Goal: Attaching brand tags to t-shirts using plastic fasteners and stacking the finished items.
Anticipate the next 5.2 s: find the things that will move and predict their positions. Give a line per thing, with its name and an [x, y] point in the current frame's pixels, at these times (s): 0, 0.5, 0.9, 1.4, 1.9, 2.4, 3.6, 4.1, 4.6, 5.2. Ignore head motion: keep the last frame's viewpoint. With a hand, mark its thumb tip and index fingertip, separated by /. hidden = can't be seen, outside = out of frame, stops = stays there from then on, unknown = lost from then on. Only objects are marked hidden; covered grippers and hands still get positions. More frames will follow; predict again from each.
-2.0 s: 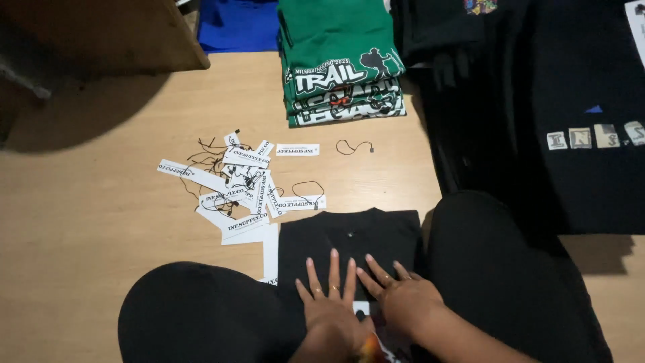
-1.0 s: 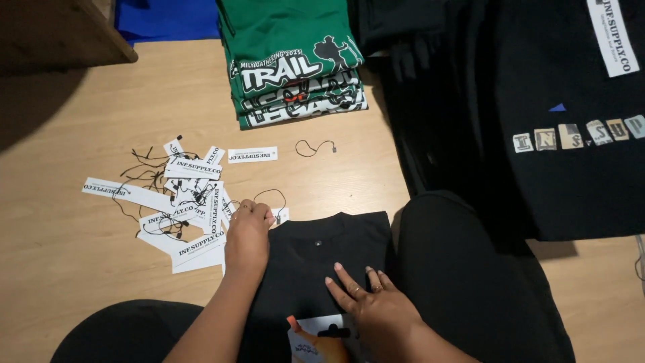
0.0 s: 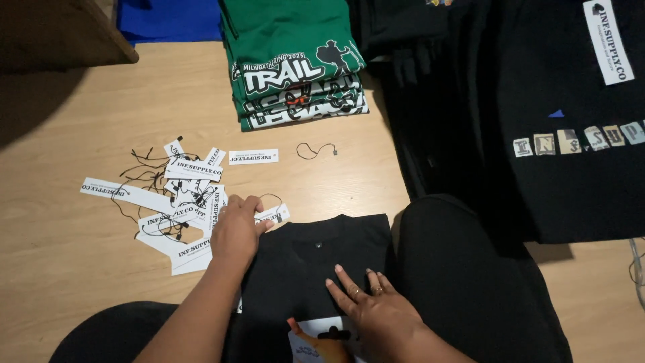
white brand hang tag: [268, 217] [263, 224] [266, 220] [271, 220] [271, 217] [280, 221] [306, 318] [312, 351] [306, 342] [262, 325]
black string fastener: [270, 200] [256, 219] [253, 215] [262, 215] [272, 216] [281, 217] hidden [316, 353] [311, 340] [306, 325]
left hand: [267, 222]/[258, 214] [255, 220]/[247, 217] [267, 224]/[240, 212] [268, 227]/[260, 228] [279, 227]/[255, 214] [282, 227]/[270, 220] [316, 282]/[320, 278] [319, 292]/[320, 297] [318, 280]/[317, 292] [267, 264]/[284, 273]
right hand: [361, 342]/[326, 284] [345, 344]/[325, 283] [362, 340]/[325, 283] [359, 332]/[325, 283] [355, 338]/[326, 282] [350, 349]/[325, 283] [330, 284]/[322, 276] [324, 289]/[321, 288] [321, 299]/[318, 287] [327, 286]/[326, 283]

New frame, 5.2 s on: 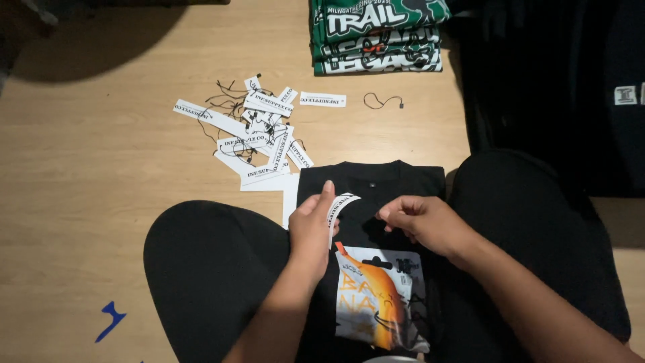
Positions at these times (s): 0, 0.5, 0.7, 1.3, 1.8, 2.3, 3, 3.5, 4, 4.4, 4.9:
white brand hang tag: [336, 211] [334, 198] [316, 202] [359, 229] [360, 230] [357, 233] [362, 241] [365, 246] [363, 245] [357, 246] [349, 216]
black string fastener: [377, 215] [390, 182] [413, 180] hidden hidden [370, 208] hidden hidden [371, 209] [367, 214] [376, 204]
left hand: [330, 186]/[341, 201] [331, 183]/[339, 202] [315, 178]/[322, 197] [369, 208]/[364, 218] [369, 208]/[363, 223] [363, 196]/[365, 214] [368, 206]/[362, 205] [368, 219]/[373, 214] [371, 220]/[361, 198] [364, 223]/[361, 204] [346, 215]/[349, 202]
right hand: [382, 216]/[380, 216] [423, 161]/[412, 175] [431, 156]/[422, 175] [363, 228]/[350, 211] [367, 226]/[363, 213] [376, 212]/[372, 210] [376, 217]/[368, 215] [378, 218]/[372, 206] [373, 214]/[372, 204] [374, 218]/[373, 216] [417, 174]/[411, 172]

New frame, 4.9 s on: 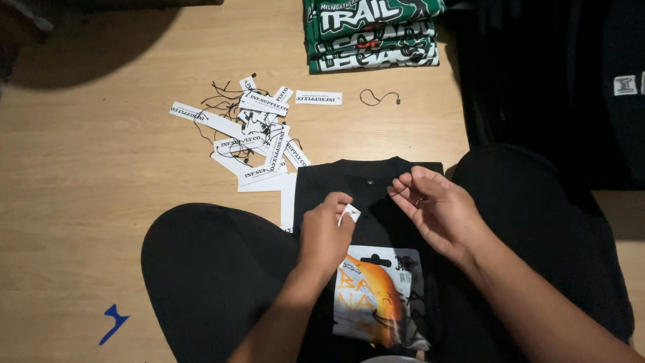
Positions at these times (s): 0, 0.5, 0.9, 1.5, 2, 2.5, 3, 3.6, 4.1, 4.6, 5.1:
white brand hang tag: [349, 215] [291, 180] [292, 183] stops
black string fastener: [375, 203] [385, 181] [380, 190] [374, 202] [373, 199] hidden hidden hidden hidden hidden hidden
left hand: [345, 215]/[348, 201] [285, 184]/[291, 167] [314, 206]/[325, 201] [374, 212]/[373, 199] [368, 199]/[370, 199] [346, 187]/[347, 193] [348, 184]/[346, 186] [350, 173]/[350, 176] [356, 182]/[354, 183] [366, 179]/[362, 180] [362, 178]/[361, 179]
right hand: [415, 172]/[410, 169] [409, 168]/[403, 166] [396, 182]/[392, 194] [380, 208]/[379, 209] [379, 199]/[371, 207] [365, 205]/[359, 176] [364, 187]/[363, 181] [367, 186]/[366, 173] [372, 183]/[372, 183] stops

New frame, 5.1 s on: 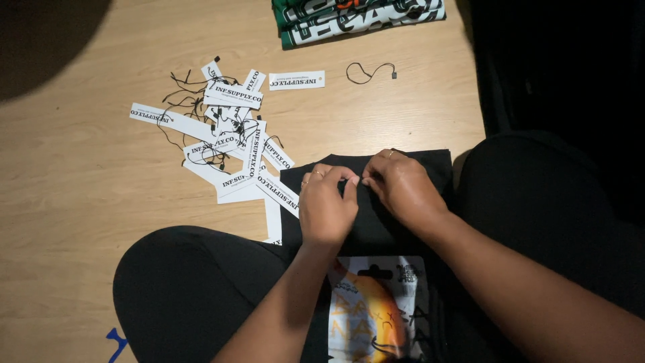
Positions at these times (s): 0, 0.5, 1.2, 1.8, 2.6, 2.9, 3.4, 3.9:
left hand: [353, 180]/[353, 180] [353, 180]/[354, 182] [353, 182]/[353, 184] [351, 179]/[354, 179] [358, 182]/[358, 185] [357, 181]/[357, 184] [360, 180]/[356, 185] [366, 184]/[364, 186]

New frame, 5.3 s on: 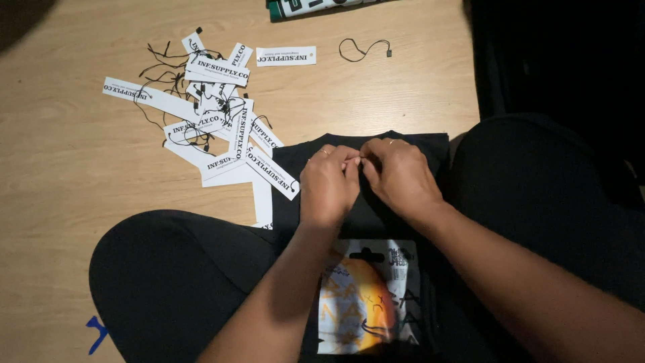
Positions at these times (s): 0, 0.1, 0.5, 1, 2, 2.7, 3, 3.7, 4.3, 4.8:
white brand hang tag: [272, 173] [272, 173] [272, 173] [272, 173] [272, 173] [272, 173] [272, 173] [356, 175] [364, 198] [369, 198]
left hand: [354, 161]/[356, 158] [354, 162]/[356, 160] [359, 164]/[359, 162] [357, 165]/[356, 160] [358, 163]/[357, 160] [357, 164]/[353, 161] [353, 161]/[348, 161] [362, 171]/[343, 157] [356, 169]/[349, 170] [348, 167]/[350, 167]
right hand: [367, 160]/[367, 158] [366, 161]/[364, 156] [368, 164]/[363, 154] [369, 162]/[369, 158] [368, 164]/[371, 162] [374, 167]/[374, 160] [381, 147]/[380, 147] [402, 137]/[400, 134] [393, 174]/[386, 173] [385, 177]/[380, 178]

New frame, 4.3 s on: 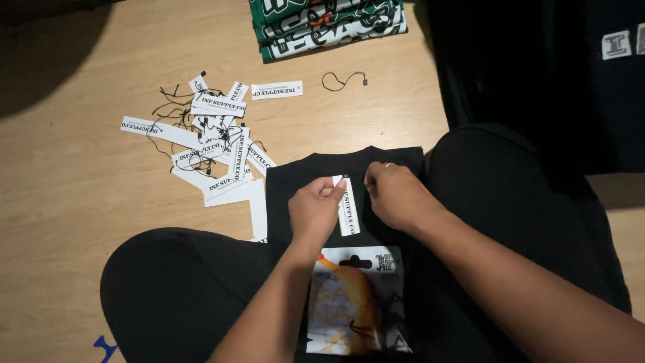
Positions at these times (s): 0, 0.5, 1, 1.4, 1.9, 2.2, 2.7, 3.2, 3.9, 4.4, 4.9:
white brand hang tag: [347, 207] [352, 206] [352, 208] [356, 192] [343, 207] [342, 208] [342, 201] [339, 192] [340, 192] [341, 191] [342, 200]
left hand: [341, 183]/[336, 185] [334, 182]/[337, 182] [329, 188]/[334, 190] [337, 189]/[337, 183] [325, 181]/[326, 181] [337, 196]/[331, 184] [352, 217]/[345, 204] [353, 220]/[349, 222] [356, 221]/[352, 208] [355, 219]/[353, 218] [353, 223]/[344, 200]
right hand: [375, 186]/[370, 186] [368, 190]/[365, 191] [371, 191]/[368, 192] [374, 188]/[371, 189] [366, 196]/[365, 196] [368, 197]/[365, 196] [356, 187]/[356, 181] [355, 195]/[356, 193] [363, 198]/[362, 195] [360, 212]/[357, 198] [355, 208]/[360, 197]

